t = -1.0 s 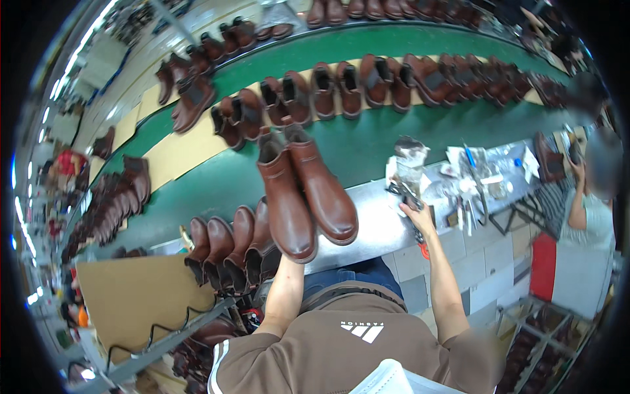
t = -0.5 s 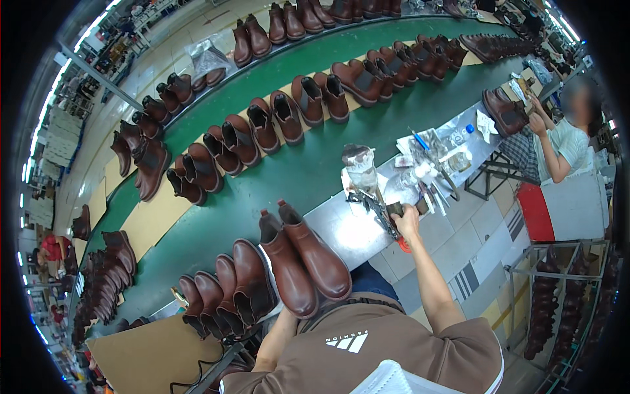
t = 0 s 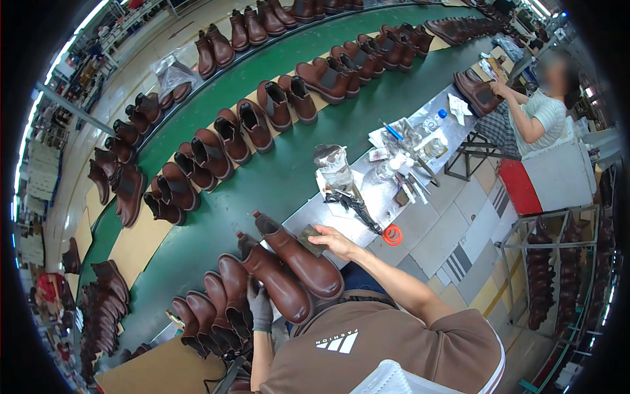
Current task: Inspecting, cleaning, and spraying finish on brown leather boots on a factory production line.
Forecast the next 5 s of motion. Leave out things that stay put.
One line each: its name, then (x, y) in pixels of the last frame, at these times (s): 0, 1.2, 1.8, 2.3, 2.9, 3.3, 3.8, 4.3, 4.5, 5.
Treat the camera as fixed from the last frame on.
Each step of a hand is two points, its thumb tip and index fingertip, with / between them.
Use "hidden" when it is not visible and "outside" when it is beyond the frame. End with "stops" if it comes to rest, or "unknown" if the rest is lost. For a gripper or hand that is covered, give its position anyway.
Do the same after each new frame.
brown leather boot: (299, 258) (308, 261) (309, 260) (314, 257) (314, 259) (311, 257) (307, 256) (314, 252) (314, 248) (314, 246)
small olive sanding pad: (311, 239) (294, 249) (302, 246) (326, 231) (311, 251) (351, 209) (367, 191) stops
spray gun with paint cup: (340, 185) (340, 185) (340, 185) (340, 185) (340, 185) (340, 185) (340, 185) (348, 179) (359, 191) (338, 219)
left hand: (262, 284)/(253, 270) (289, 231)/(291, 221) (292, 229)/(293, 219) (305, 225)/(306, 216) (307, 225)/(310, 219) (298, 230)/(301, 222) (291, 229)/(293, 221) (292, 232)/(294, 224) (285, 226)/(291, 219) (283, 222)/(289, 218)
right hand: (310, 239)/(303, 236) (313, 245)/(301, 242) (323, 240)/(311, 237) (329, 244)/(318, 240) (321, 250)/(312, 246) (357, 219)/(349, 213) (377, 207)/(379, 191) (352, 214)/(357, 214) (372, 231)/(374, 230) (370, 271)/(369, 245)

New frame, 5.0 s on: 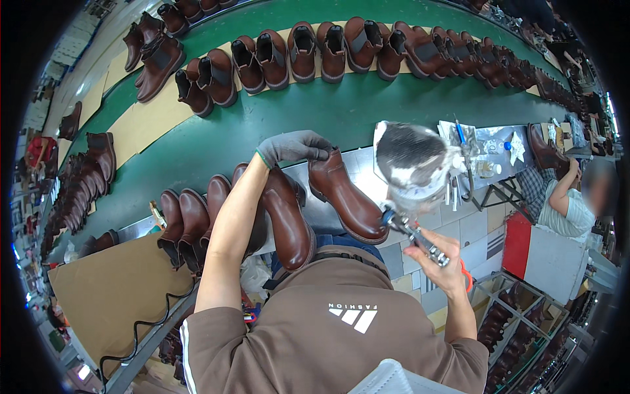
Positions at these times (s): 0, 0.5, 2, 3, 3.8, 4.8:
brown leather boot: (346, 197) (339, 201) (342, 211) (322, 143) (312, 129) (303, 164)
brown leather boot: (287, 217) (287, 217) (292, 215) (299, 180) (293, 163) (285, 199)
spray gun with paint cup: (411, 189) (386, 200) (363, 167) (373, 165) (339, 164) (337, 166)
left hand: (327, 159)/(333, 157) (324, 163)/(332, 159) (331, 170)/(338, 168) (308, 120)/(314, 121) (308, 108)/(317, 108) (282, 132)/(284, 140)
right hand: (404, 251)/(414, 227) (391, 256)/(399, 233) (374, 213)/(363, 208) (350, 225)/(360, 201) (339, 224)/(346, 197) (339, 233)/(344, 204)

